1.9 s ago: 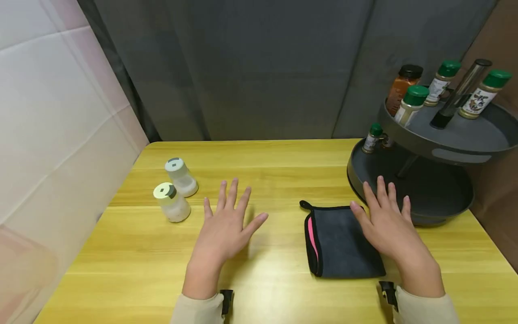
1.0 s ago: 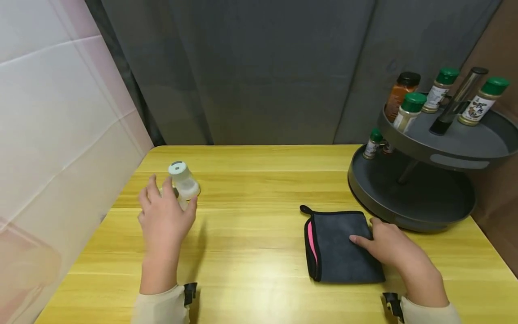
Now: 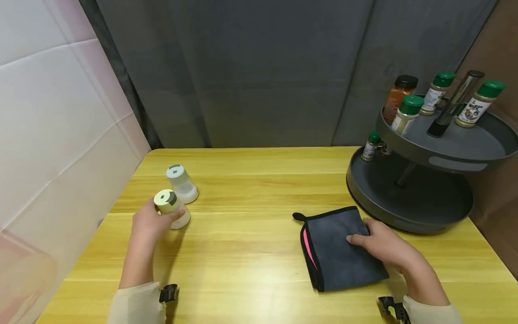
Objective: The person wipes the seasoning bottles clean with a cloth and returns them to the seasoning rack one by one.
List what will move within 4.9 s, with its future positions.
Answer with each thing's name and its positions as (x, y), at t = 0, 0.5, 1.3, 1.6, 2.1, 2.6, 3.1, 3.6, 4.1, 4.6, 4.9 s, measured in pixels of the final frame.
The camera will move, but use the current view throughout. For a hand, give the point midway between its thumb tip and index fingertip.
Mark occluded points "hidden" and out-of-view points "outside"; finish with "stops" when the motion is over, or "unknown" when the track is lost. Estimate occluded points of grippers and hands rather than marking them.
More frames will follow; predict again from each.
seasoning shaker with pale yellow cap: (172, 208) (194, 199) (273, 217) (283, 220) (281, 218) (285, 206) (293, 200) (289, 201) (285, 201) (285, 204) (282, 204)
gray and pink folded cloth: (342, 248) (342, 229) (338, 199) (301, 201) (291, 198) (288, 185) (294, 179) (292, 181) (289, 180) (284, 181) (284, 185)
left hand: (163, 205) (190, 194) (271, 211) (280, 220) (277, 220) (278, 209) (284, 202) (282, 205) (279, 206) (274, 207) (272, 206)
right hand: (338, 229) (336, 216) (336, 186) (290, 208) (286, 203) (284, 192) (287, 183) (284, 186) (282, 186) (278, 183) (278, 185)

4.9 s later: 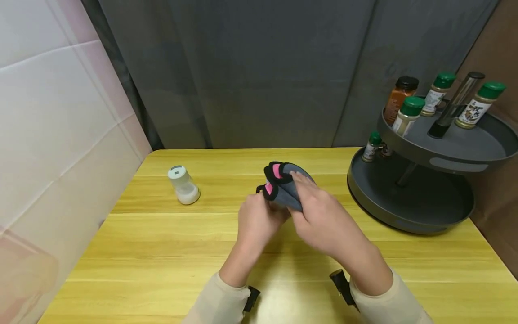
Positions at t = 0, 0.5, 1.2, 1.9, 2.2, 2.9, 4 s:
seasoning shaker with pale yellow cap: (284, 205) (279, 206) (287, 197) (277, 189) (287, 191) (280, 190) (271, 189)
gray and pink folded cloth: (286, 185) (283, 183) (301, 174) (309, 212) (314, 203) (307, 210) (305, 208)
left hand: (273, 207) (274, 208) (283, 197) (266, 181) (275, 183) (270, 183) (260, 183)
right hand: (280, 186) (278, 183) (284, 178) (309, 191) (305, 185) (296, 192) (298, 188)

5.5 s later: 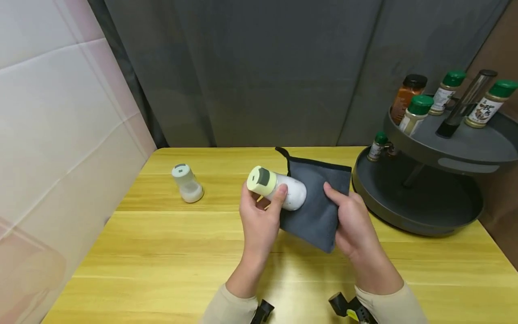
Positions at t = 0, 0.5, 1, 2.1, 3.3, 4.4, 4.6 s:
gray and pink folded cloth: (315, 202) (318, 199) (320, 196) (314, 204) (319, 198) (313, 211) (328, 205)
right hand: (306, 181) (310, 179) (312, 176) (305, 182) (311, 177) (303, 188) (318, 184)

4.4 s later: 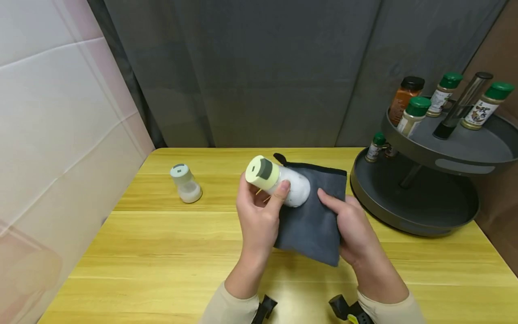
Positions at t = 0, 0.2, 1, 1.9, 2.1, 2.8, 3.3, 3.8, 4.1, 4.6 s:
seasoning shaker with pale yellow cap: (278, 181) (280, 185) (288, 186) (294, 192) (292, 189) (290, 194) (290, 193) (284, 196) (277, 191) (282, 190)
gray and pink folded cloth: (312, 211) (327, 205) (314, 196) (319, 183) (316, 201) (313, 182) (314, 181) (309, 188) (303, 193) (307, 192)
left hand: (269, 175) (272, 175) (282, 174) (289, 181) (288, 176) (283, 182) (284, 184) (278, 185) (273, 181) (278, 180)
right hand: (302, 188) (317, 184) (293, 191) (304, 180) (299, 187) (297, 177) (297, 178) (289, 186) (282, 194) (287, 188)

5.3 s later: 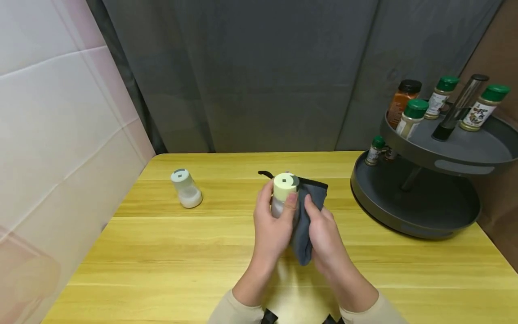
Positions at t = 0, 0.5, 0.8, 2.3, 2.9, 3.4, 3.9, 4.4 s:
seasoning shaker with pale yellow cap: (284, 194) (285, 195) (288, 197) (291, 198) (291, 194) (294, 184) stops
gray and pink folded cloth: (306, 209) (307, 207) (311, 181) (314, 188) (315, 182) (319, 177) (318, 178) (313, 183)
left hand: (280, 185) (280, 183) (283, 186) (285, 186) (285, 183) (287, 174) stops
right hand: (288, 192) (289, 189) (293, 180) (294, 184) (295, 179) (299, 177) (299, 175) (295, 176)

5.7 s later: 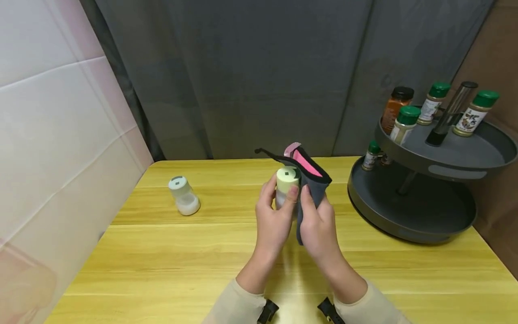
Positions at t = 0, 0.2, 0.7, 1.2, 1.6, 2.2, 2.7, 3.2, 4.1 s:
gray and pink folded cloth: (311, 180) (306, 195) (307, 196) (305, 194) (308, 190) (303, 196) (305, 200) (306, 197) (308, 192)
right hand: (291, 180) (289, 186) (289, 185) (287, 187) (286, 186) (285, 190) (290, 187) (287, 191) (287, 191)

